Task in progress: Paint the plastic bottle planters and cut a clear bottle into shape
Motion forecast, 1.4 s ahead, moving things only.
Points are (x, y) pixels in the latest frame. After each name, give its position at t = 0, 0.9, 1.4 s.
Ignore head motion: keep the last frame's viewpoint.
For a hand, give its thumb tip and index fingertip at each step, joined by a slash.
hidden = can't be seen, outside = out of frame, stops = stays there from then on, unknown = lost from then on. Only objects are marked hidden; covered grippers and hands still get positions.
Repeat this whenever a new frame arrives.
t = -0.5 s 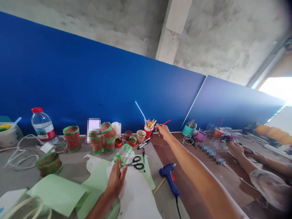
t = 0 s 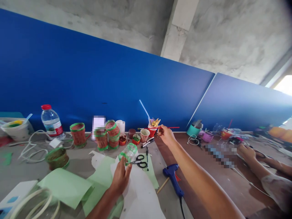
red paintbrush: (167, 128) (139, 130) (142, 128)
right hand: (160, 124)/(159, 127) (133, 130)/(131, 133) (138, 127)/(136, 130)

